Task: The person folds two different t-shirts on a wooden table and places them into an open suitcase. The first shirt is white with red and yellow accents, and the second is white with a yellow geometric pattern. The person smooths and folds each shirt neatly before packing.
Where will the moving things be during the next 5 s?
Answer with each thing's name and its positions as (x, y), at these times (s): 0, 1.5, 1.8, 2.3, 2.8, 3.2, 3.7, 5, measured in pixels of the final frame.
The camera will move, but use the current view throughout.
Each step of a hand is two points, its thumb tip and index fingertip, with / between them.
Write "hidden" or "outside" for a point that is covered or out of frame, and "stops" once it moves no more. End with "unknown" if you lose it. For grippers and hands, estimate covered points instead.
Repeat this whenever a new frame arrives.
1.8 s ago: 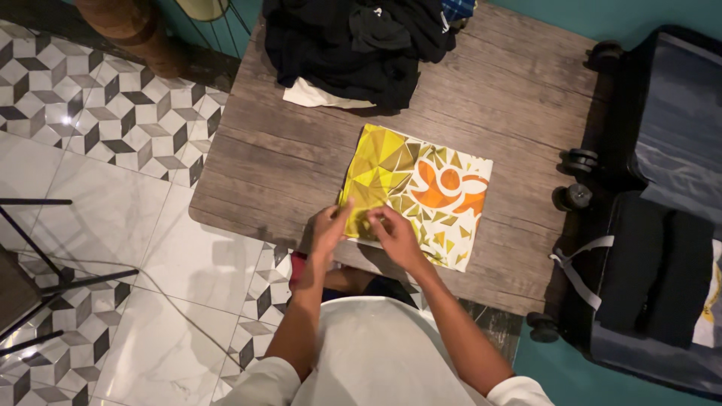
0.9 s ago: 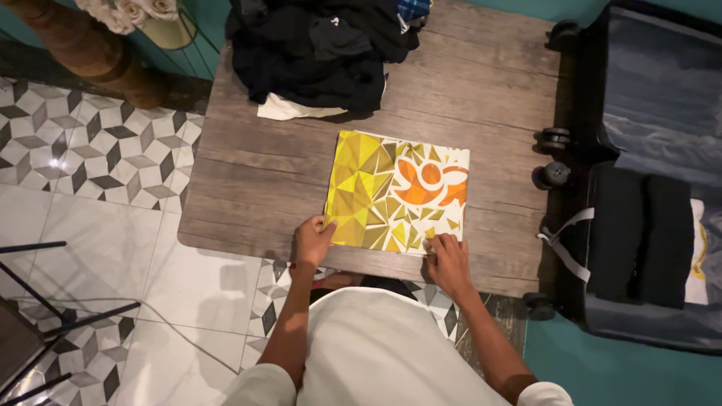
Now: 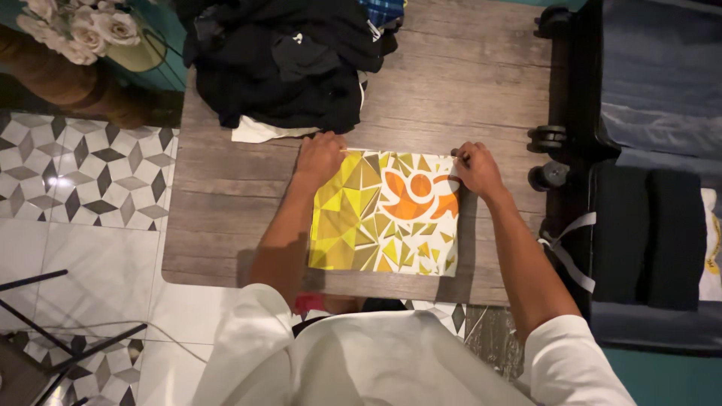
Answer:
yellow geometric patterned t-shirt: (385, 211) (384, 208) (384, 208) (377, 209) (381, 205) (380, 205) (384, 207) (416, 196)
left hand: (345, 155)/(342, 148) (379, 231)/(368, 203) (356, 245)/(346, 232) (331, 264)/(338, 261) (334, 250)/(338, 251) (332, 245)/(336, 250) (332, 239)/(331, 242) (371, 225)/(375, 214)
right hand: (456, 160)/(459, 156) (421, 230)/(435, 204) (434, 209)/(445, 188) (349, 167)/(344, 149) (337, 166)/(339, 143) (336, 167)/(341, 147) (343, 168)/(349, 149) (470, 229)/(465, 220)

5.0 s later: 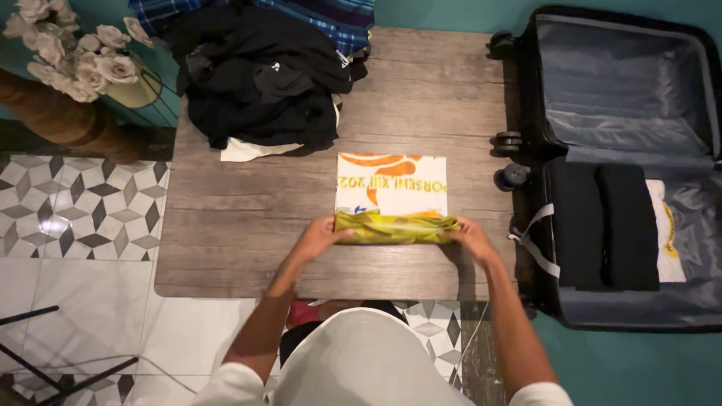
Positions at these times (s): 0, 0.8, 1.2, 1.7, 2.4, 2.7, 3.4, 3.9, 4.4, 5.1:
yellow geometric patterned t-shirt: (393, 203) (396, 213) (402, 215) (402, 208) (405, 215) (405, 215) (402, 215) (399, 217) stops
left hand: (352, 230)/(356, 221) (356, 215)/(344, 214) (362, 221)/(348, 228) (401, 243)/(399, 222) (409, 268)/(406, 227) (381, 264)/(395, 232) (350, 252)/(366, 222) (355, 208)/(353, 208) (354, 199)/(342, 199) (383, 222)/(383, 197)
right hand: (445, 230)/(440, 222) (446, 220)/(452, 224) (450, 219)/(455, 225) (416, 235)/(420, 213) (412, 266)/(415, 226) (425, 260)/(414, 231) (451, 254)/(435, 229) (445, 211)/(444, 213) (444, 206)/(451, 211) (419, 223)/(423, 201)

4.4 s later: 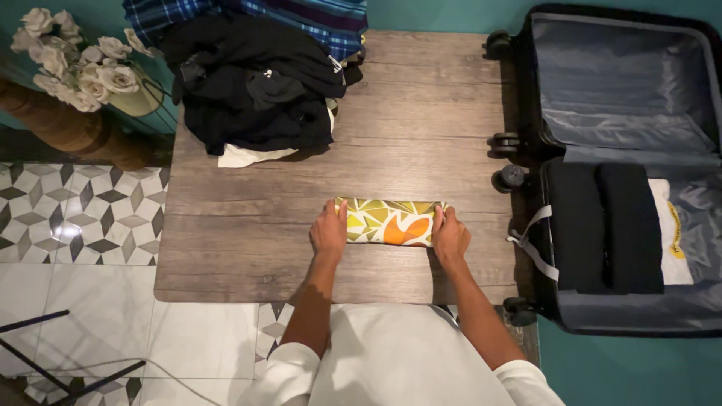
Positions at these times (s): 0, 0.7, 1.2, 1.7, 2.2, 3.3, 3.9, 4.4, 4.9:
yellow geometric patterned t-shirt: (389, 222) (387, 223) (387, 223) (382, 218) (382, 220) (426, 255) (610, 336) (702, 356) outside
left hand: (345, 203)/(333, 202) (374, 226)/(373, 201) (384, 232)/(378, 208) (332, 240)/(323, 234) (358, 226)/(360, 231) (426, 221)/(421, 208) (627, 298)/(635, 293) (716, 317)/outside outside
right hand: (438, 208)/(445, 213) (410, 226)/(415, 204) (411, 233)/(415, 209) (432, 230)/(440, 209) (423, 227)/(430, 204) (430, 310)/(458, 271) (593, 395)/(611, 363) outside/(709, 390) outside

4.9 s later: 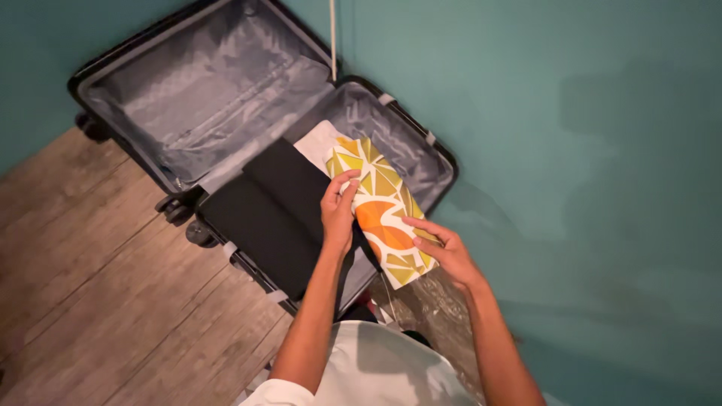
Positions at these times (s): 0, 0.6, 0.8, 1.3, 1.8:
yellow geometric patterned t-shirt: (380, 210) (371, 158) (368, 152) (370, 151) (373, 144)
left hand: (356, 183)/(358, 173) (345, 137)/(346, 126) (344, 135)/(346, 125) (333, 128)/(324, 129) (376, 118)/(356, 103)
right hand: (413, 241)/(405, 223) (403, 172)/(394, 162) (398, 169)/(388, 160) (401, 165)/(391, 156) (404, 160)/(393, 148)

